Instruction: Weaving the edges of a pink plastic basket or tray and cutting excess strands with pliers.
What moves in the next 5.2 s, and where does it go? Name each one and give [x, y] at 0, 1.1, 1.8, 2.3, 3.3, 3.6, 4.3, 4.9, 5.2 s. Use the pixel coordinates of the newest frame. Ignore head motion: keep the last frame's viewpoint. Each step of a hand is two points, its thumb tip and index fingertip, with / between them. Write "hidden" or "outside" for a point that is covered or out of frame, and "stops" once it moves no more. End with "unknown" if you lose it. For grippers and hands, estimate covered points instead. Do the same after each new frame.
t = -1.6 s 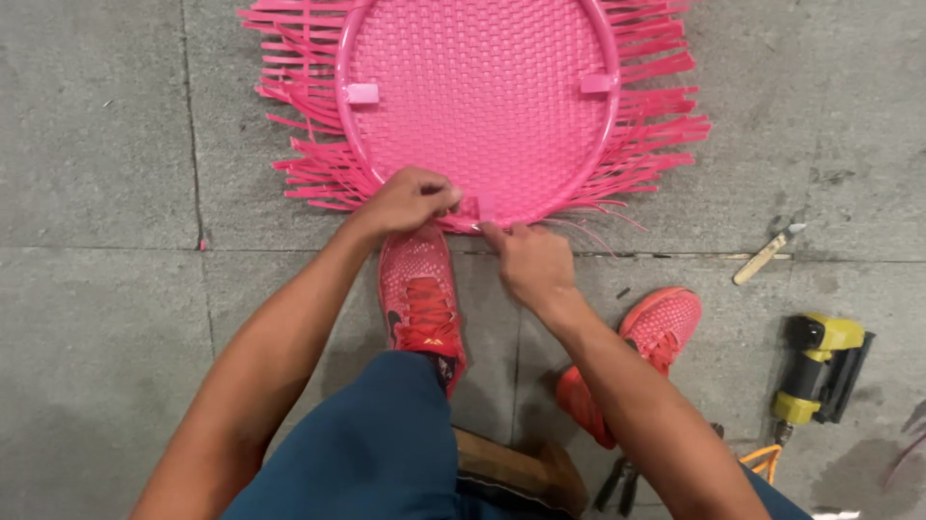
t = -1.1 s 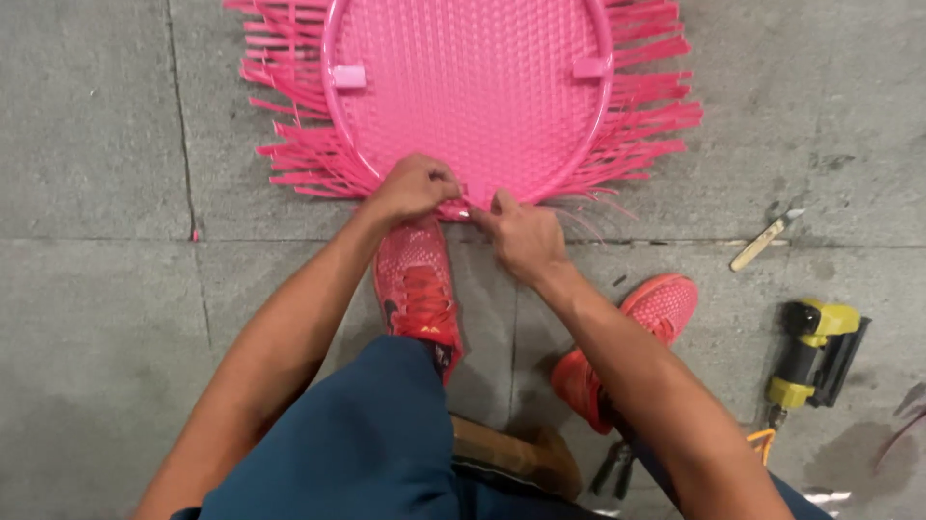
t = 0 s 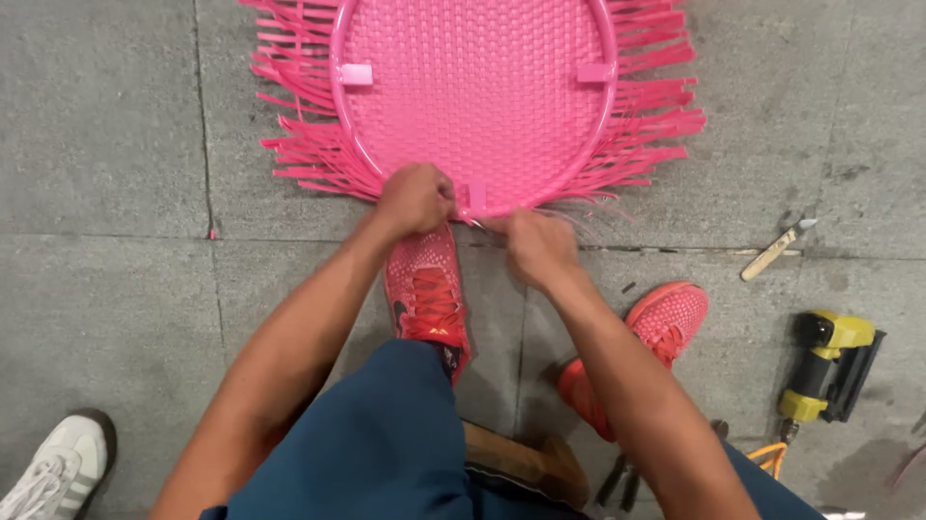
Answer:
round pink woven tray: [475, 75] [475, 86] [468, 79] [466, 75] [450, 115] [441, 117] [441, 117] [432, 118] [434, 119]
small metal weaving tool with blue handle: [480, 224] [516, 327] [495, 223] [496, 219] [469, 258] stops
left hand: [451, 209]/[451, 202] [481, 280]/[489, 264] [461, 197]/[452, 200] [461, 206]/[463, 204] [425, 241]/[428, 236] [422, 258]/[427, 248] [426, 247]/[436, 238] [429, 253]/[433, 248] [426, 263]/[420, 264]
right hand: [505, 227]/[482, 213] [521, 330]/[515, 324] [503, 243]/[493, 212] [512, 235]/[488, 214] [491, 265]/[475, 254] [482, 271]/[468, 255] [480, 274]/[467, 250] [471, 277]/[464, 259] [479, 274]/[467, 255]

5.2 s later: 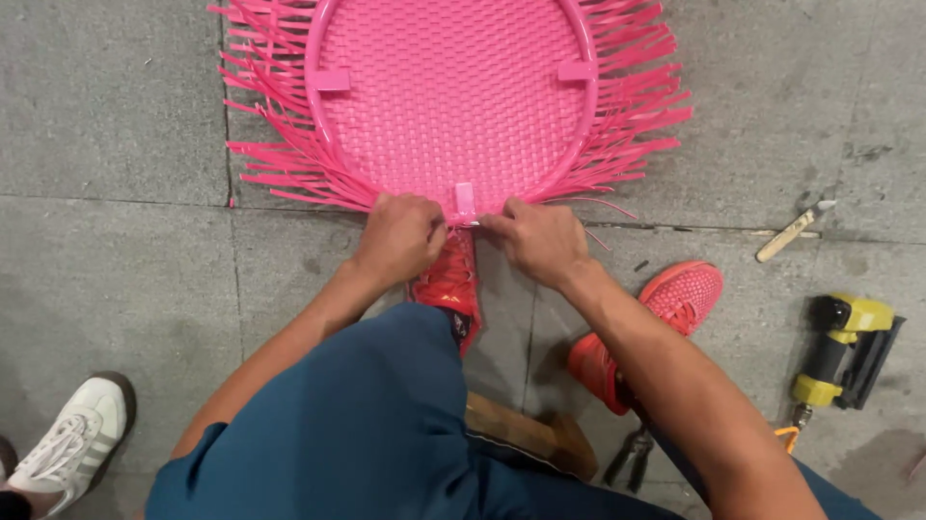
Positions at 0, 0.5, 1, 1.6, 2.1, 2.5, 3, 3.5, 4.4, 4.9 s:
small metal weaving tool with blue handle: [477, 222] [476, 222] [480, 224] [570, 233] [498, 223] [501, 213] [495, 202] [464, 222] [498, 298] [492, 239]
left hand: [442, 227]/[436, 228] [444, 224]/[437, 224] [444, 229]/[443, 223] [454, 224]/[452, 223] [475, 231]/[465, 229] [449, 223]/[441, 221] [460, 236]/[440, 222] [453, 238]/[446, 217] [444, 223]/[439, 224] [445, 236]/[446, 235]
right hand: [494, 239]/[482, 221] [492, 231]/[483, 219] [494, 230]/[489, 224] [505, 237]/[504, 228] [512, 231]/[513, 226] [507, 226]/[508, 204] [502, 227]/[505, 201] [460, 219]/[474, 228] [514, 305]/[528, 302] [501, 250]/[490, 222]

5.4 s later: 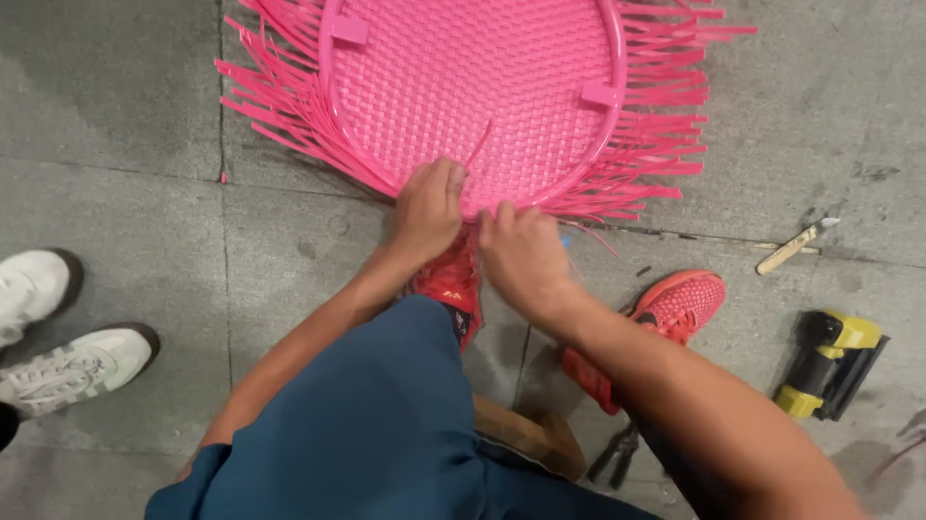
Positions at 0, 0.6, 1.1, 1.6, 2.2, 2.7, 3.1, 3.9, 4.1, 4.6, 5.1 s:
small metal weaving tool with blue handle: [564, 241] [514, 228] [473, 217] [474, 215] [473, 214] [474, 213] [471, 214] [492, 218] [489, 214] [456, 210] [481, 316]
left hand: [459, 170]/[455, 177] [468, 167]/[463, 179] [429, 186]/[431, 188] [456, 216]/[459, 215] [443, 209]/[434, 208] [448, 206]/[435, 206] [443, 203]/[432, 204] [441, 212]/[434, 212] [458, 215]/[452, 212] [443, 232]/[456, 218] [449, 231]/[457, 226]
right hand: [497, 234]/[498, 221] [493, 234]/[482, 214] [487, 226]/[478, 213] [485, 223]/[481, 213] [489, 216]/[480, 207] [487, 215]/[478, 205] [487, 212]/[474, 203] [497, 243]/[493, 201] [485, 240]/[496, 202] [470, 218]/[485, 213] [502, 315]/[515, 306]

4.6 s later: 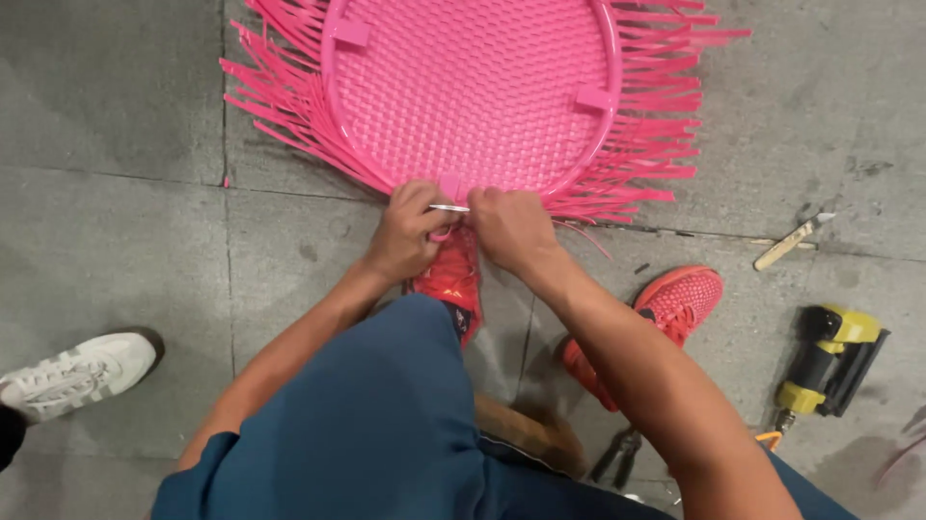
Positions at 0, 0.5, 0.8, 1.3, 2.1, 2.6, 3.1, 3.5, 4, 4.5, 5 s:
small metal weaving tool with blue handle: [454, 208] [480, 313] [507, 237] [492, 230] [471, 219] [471, 217] [476, 218] [485, 215] [481, 204] [449, 198] [504, 264]
left hand: [441, 230]/[454, 216] [447, 229]/[456, 223] [458, 242]/[458, 241] [452, 185]/[439, 199] [453, 190]/[441, 204] [446, 201]/[436, 203] [438, 201]/[433, 204] [440, 209]/[432, 209] [455, 222]/[443, 218] [451, 224]/[448, 208] [447, 230]/[450, 216]
right hand: [469, 215]/[483, 210] [501, 311]/[514, 302] [517, 261]/[511, 238] [499, 217]/[487, 214] [486, 225]/[474, 212] [484, 220]/[470, 209] [486, 220]/[467, 208] [481, 243]/[467, 216] [470, 220]/[485, 206] [456, 224]/[477, 203] [523, 277]/[526, 261]

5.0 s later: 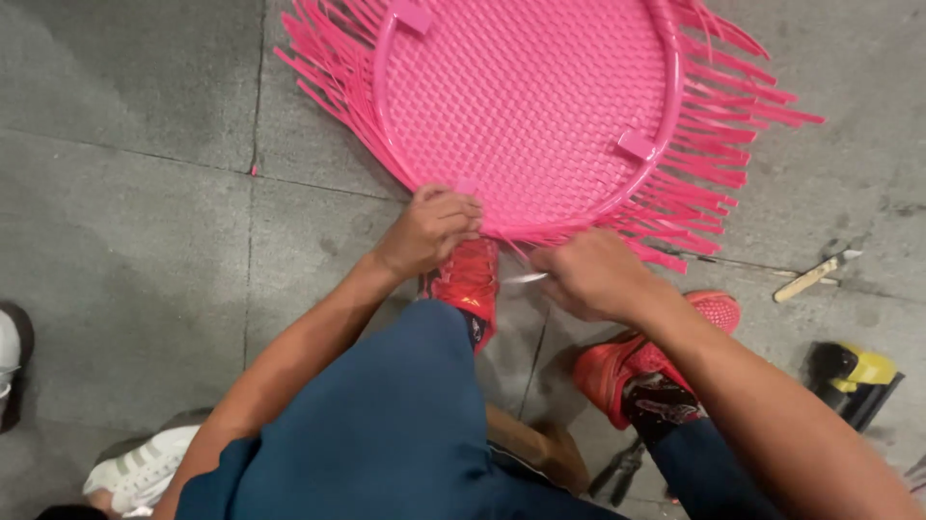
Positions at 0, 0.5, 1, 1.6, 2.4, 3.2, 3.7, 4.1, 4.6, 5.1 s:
small metal weaving tool with blue handle: [528, 277] [650, 239] [554, 253] [752, 212] hidden hidden [722, 336] [715, 405] [849, 297] [783, 276]
wooden-handled knife: [812, 276] [812, 276] [812, 276] [812, 276] [812, 276] [812, 276] [812, 276] [812, 276] [832, 290] [804, 286]
left hand: [474, 238]/[478, 225] [423, 207]/[430, 181] [450, 220]/[446, 195] [449, 223]/[444, 194] [460, 224]/[454, 191] [466, 225]/[458, 196] [476, 228]/[465, 200] [459, 212]/[464, 191] [372, 176]/[379, 175] [430, 194]/[426, 187]
right hand: [547, 291]/[550, 276] [648, 252]/[656, 253] [551, 266]/[558, 231] [738, 218]/[751, 216] [845, 492]/[846, 483] [651, 362]/[668, 369] [712, 345]/[709, 359] [705, 409]/[709, 421] [813, 290]/[831, 319] [806, 305]/[791, 278]

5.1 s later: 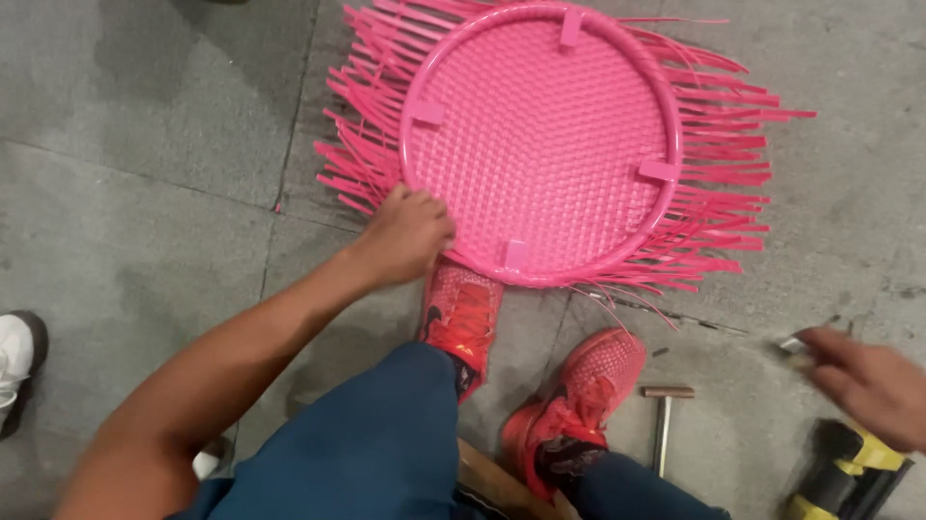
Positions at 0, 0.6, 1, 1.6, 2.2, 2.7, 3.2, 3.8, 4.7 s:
small metal weaving tool with blue handle: [793, 344] [438, 274] [488, 246] [571, 198] [725, 191] [885, 184] [778, 289] [578, 261] [469, 289]
wooden-handled knife: [817, 361] [466, 341] [458, 326] [534, 266] [671, 257] [799, 249] [721, 339] stops
left hand: [447, 245]/[443, 238] [397, 268]/[397, 281] [409, 261]/[417, 268] [422, 289]/[429, 285] [452, 259]/[464, 266] [349, 220]/[379, 223] [446, 206]/[458, 196] [462, 219]/[458, 219] [462, 225]/[464, 222]
right hand: [818, 376]/[802, 346] [436, 294]/[425, 298] [446, 269]/[438, 278] [538, 205]/[530, 214] [473, 253]/[451, 236] [861, 194]/[838, 196] [766, 288]/[784, 286] [503, 260]/[481, 248] [483, 283]/[484, 281]

